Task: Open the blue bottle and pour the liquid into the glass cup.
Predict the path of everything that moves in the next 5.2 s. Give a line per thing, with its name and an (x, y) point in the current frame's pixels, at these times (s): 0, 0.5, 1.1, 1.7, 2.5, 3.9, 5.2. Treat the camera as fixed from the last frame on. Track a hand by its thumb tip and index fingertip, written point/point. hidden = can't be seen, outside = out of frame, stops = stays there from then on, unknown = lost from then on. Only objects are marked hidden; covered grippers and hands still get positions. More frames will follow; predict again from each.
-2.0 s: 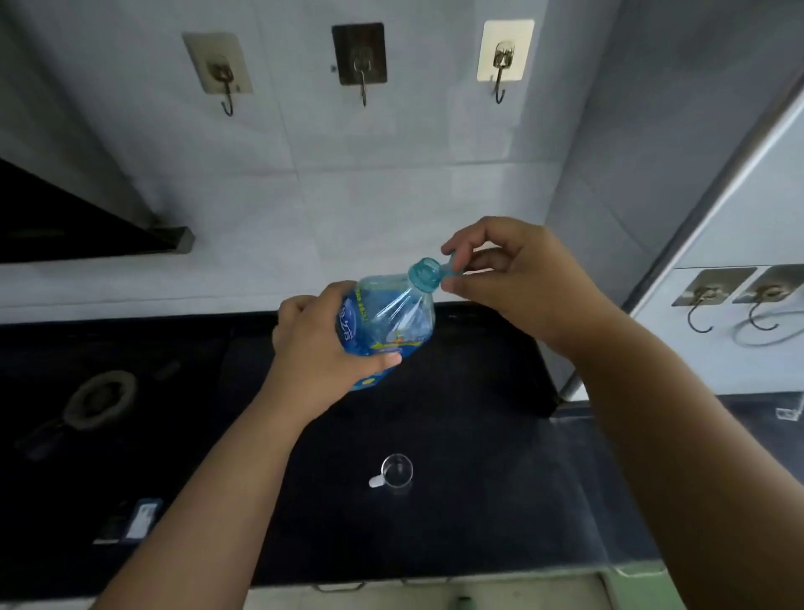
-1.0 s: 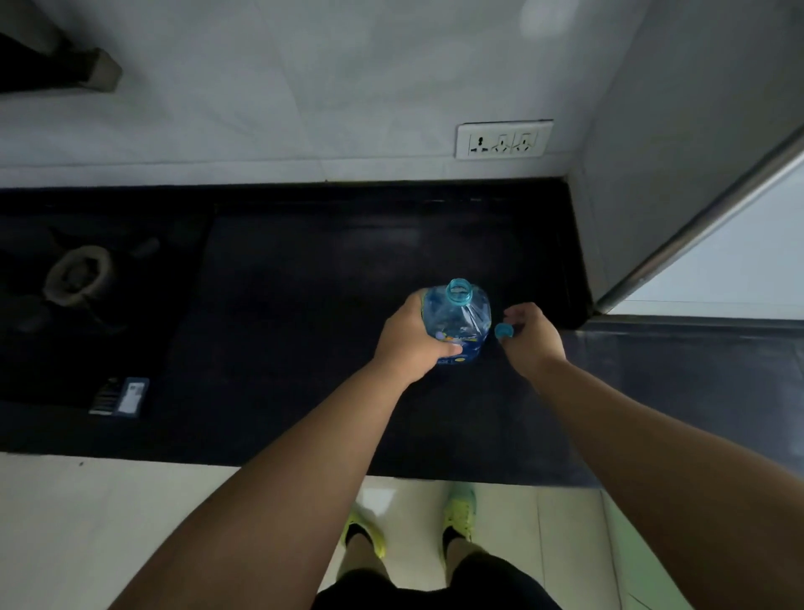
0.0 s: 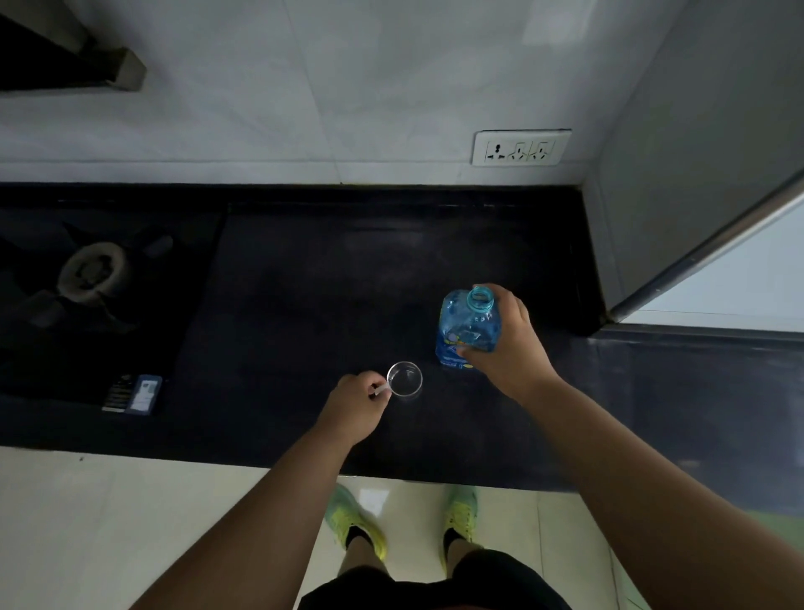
blue plastic bottle: (467, 328) (469, 333) (518, 199) (396, 208) (372, 201) (376, 241) (429, 218)
small glass cup with handle: (404, 380) (409, 341) (263, 200) (38, 199) outside (28, 265) (117, 248)
left hand: (387, 388)/(385, 387) (392, 354)/(394, 374) (239, 190)/(232, 260) (74, 166)/(28, 253) (53, 191)/(4, 276) (94, 235)/(7, 323) (155, 231)/(85, 308)
right hand: (463, 353)/(480, 289) (452, 349)/(487, 297) (436, 248)/(616, 126) (364, 293)/(433, 99) (350, 277)/(356, 94) (372, 315)/(344, 138) (420, 295)/(415, 115)

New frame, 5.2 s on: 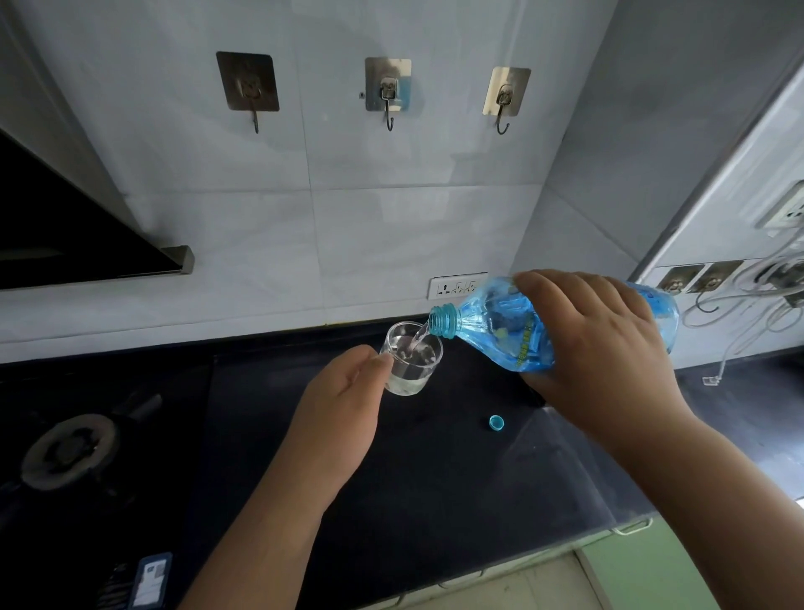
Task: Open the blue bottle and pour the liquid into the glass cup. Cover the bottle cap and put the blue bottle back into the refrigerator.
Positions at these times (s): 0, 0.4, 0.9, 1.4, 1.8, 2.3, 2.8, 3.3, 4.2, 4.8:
blue plastic bottle: (533, 325) (516, 332) (467, 404) (439, 441) (438, 440) (438, 440) (438, 439) (443, 440) (497, 399) (564, 338)
light blue bottle cap: (496, 423) (496, 423) (496, 423) (496, 423) (496, 423) (496, 423) (496, 423) (496, 415) (537, 331) (648, 263)
small glass cup with handle: (411, 358) (395, 354) (375, 381) (379, 412) (383, 427) (387, 425) stops
left hand: (385, 354)/(374, 400) (368, 352)/(354, 387) (351, 384)/(345, 415) (358, 427)/(370, 441) (365, 439)/(378, 451) (374, 436)/(384, 444) (388, 455)/(379, 425) (449, 471)/(436, 421) (522, 426)/(477, 379) (588, 383)/(552, 314)
right hand: (523, 364)/(525, 286) (506, 371)/(524, 298) (453, 418)/(485, 374) (435, 460)/(454, 413) (449, 461)/(456, 415) (448, 456)/(456, 414) (447, 456)/(453, 410) (497, 445)/(483, 413) (533, 343)/(534, 325) (640, 272)/(639, 254)

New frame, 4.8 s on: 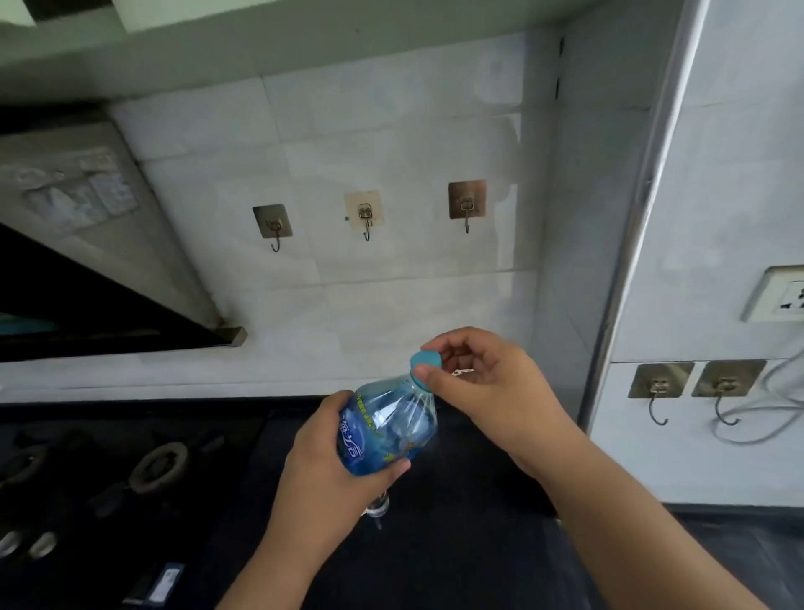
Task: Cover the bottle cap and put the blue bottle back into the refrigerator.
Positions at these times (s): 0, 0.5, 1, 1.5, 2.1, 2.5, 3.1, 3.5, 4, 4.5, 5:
blue plastic bottle: (387, 425) (376, 422) (374, 423) (362, 422) (367, 420) (370, 410) (368, 409) (361, 375) (354, 372) (281, 454) outside
light blue bottle cap: (426, 363) (430, 373) (428, 379) (417, 361) hidden hidden hidden (358, 282) (326, 297) (250, 392) outside
left hand: (413, 473)/(371, 401) (400, 476)/(358, 395) (397, 475)/(351, 390) (383, 475)/(349, 392) (382, 462)/(354, 390) (393, 458)/(359, 384) (387, 453)/(348, 377) (389, 408)/(344, 348) (366, 399)/(325, 334) (292, 488)/(240, 421) outside
right hand: (415, 371)/(425, 354) (454, 383)/(413, 356) (417, 351)/(429, 358) (401, 367)/(439, 373) (418, 327)/(445, 364) (423, 331)/(453, 373) (397, 341)/(435, 383) (378, 447)/(376, 382) (385, 442)/(386, 374) (315, 518)/(315, 442) outside

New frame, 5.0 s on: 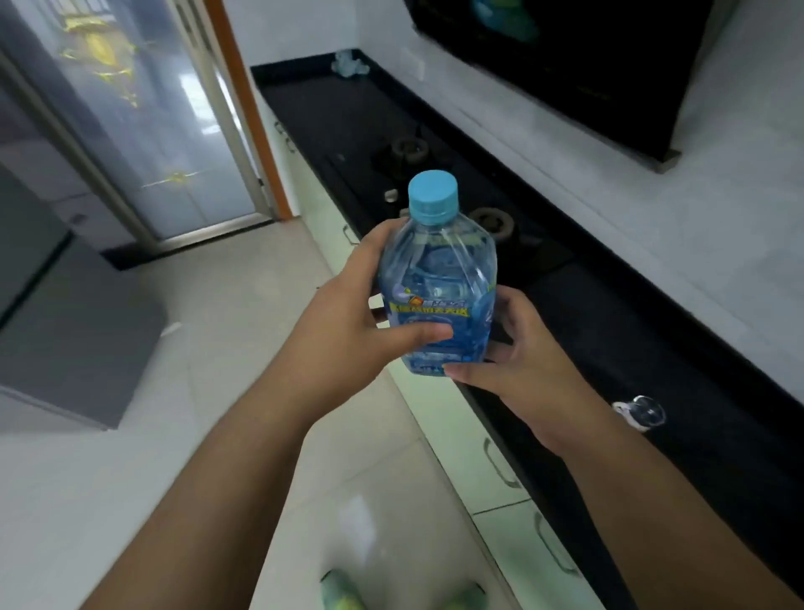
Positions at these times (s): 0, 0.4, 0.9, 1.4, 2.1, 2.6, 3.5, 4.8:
blue plastic bottle: (438, 287) outside outside outside outside outside outside outside
light blue bottle cap: (433, 196) outside outside outside outside outside outside outside
gray upper refrigerator door: (23, 233) (23, 233) (23, 233) (23, 233) (23, 233) outside outside (39, 67)
left hand: (448, 331)/(418, 219) (133, 337)/(38, 217) outside outside outside outside outside outside
right hand: (446, 368)/(470, 292) (187, 374)/(201, 286) outside outside outside outside outside (4, 90)/(8, 86)

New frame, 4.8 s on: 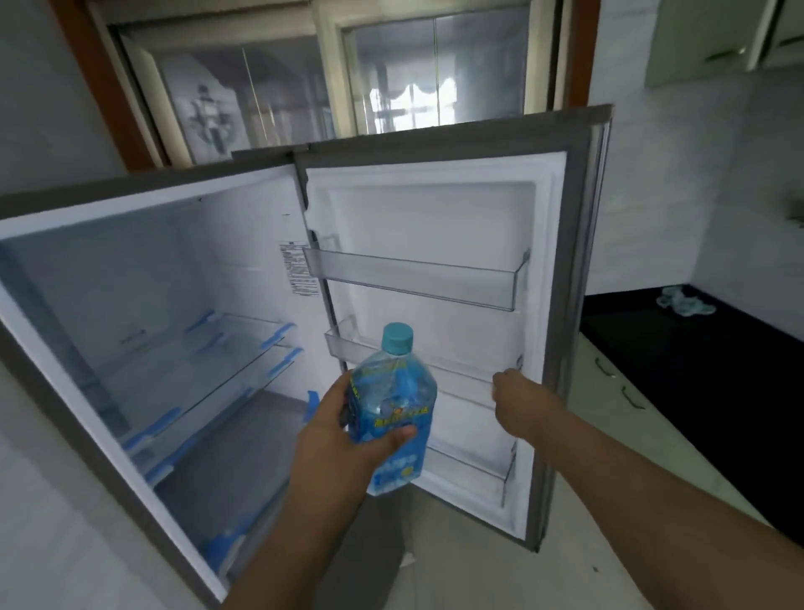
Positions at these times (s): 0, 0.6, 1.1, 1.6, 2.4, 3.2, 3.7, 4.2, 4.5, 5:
blue plastic bottle: (392, 415) (439, 299) (379, 261) (376, 272) (382, 279) (428, 321) (428, 321) (428, 321) hidden hidden
light blue bottle cap: (397, 338) (388, 257) (339, 274) (351, 287) hidden (376, 321) (376, 321) hidden hidden hidden
gray upper refrigerator door: (446, 321) (462, 307) (462, 307) (462, 307) (462, 307) (413, 294) (430, 318) (385, 370) (300, 374) (238, 364)
left hand: (408, 438)/(374, 380) (437, 346)/(404, 315) (338, 287)/(352, 292) (361, 301)/(372, 305) (402, 332)/(406, 317) (525, 355)/(521, 340) (477, 391)/(462, 403) (307, 453)/(315, 433) (296, 507)/(267, 502) (153, 483)/(131, 489)
right hand: (501, 402)/(501, 394) (433, 388)/(443, 336) (435, 333)/(448, 282) (440, 330)/(442, 288) (465, 334)/(479, 308) (585, 351)/(594, 335) (556, 343)/(588, 295) (399, 407)/(430, 376) (254, 453)/(290, 424) (175, 439)/(159, 395)

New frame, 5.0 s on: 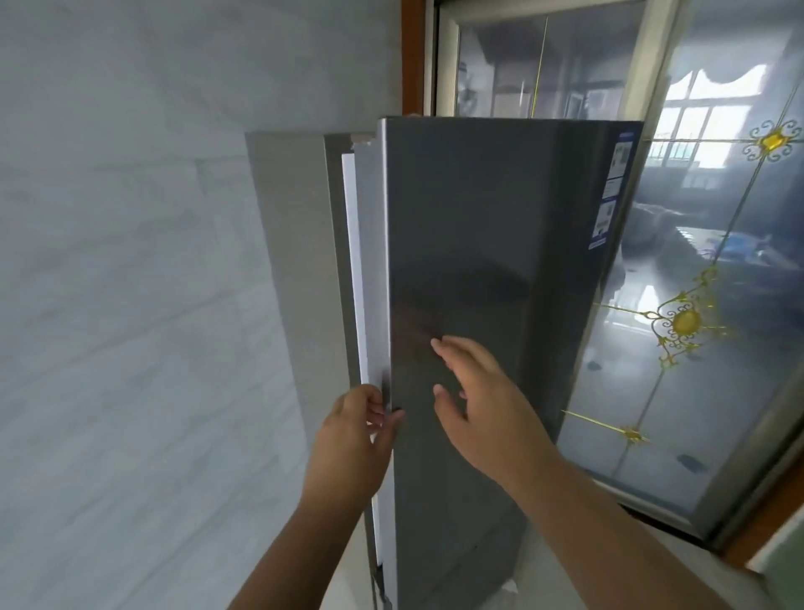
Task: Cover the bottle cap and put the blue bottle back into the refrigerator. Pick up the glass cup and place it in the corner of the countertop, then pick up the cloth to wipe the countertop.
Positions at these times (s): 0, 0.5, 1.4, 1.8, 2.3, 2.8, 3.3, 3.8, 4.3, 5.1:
gray upper refrigerator door: (484, 333) (462, 320) (572, 413) hidden hidden hidden hidden hidden hidden hidden
left hand: (400, 410)/(384, 406) (372, 390)/(357, 386) (801, 593)/(802, 583) unknown
right hand: (436, 384)/(433, 338) (404, 380)/(408, 332) outside unknown

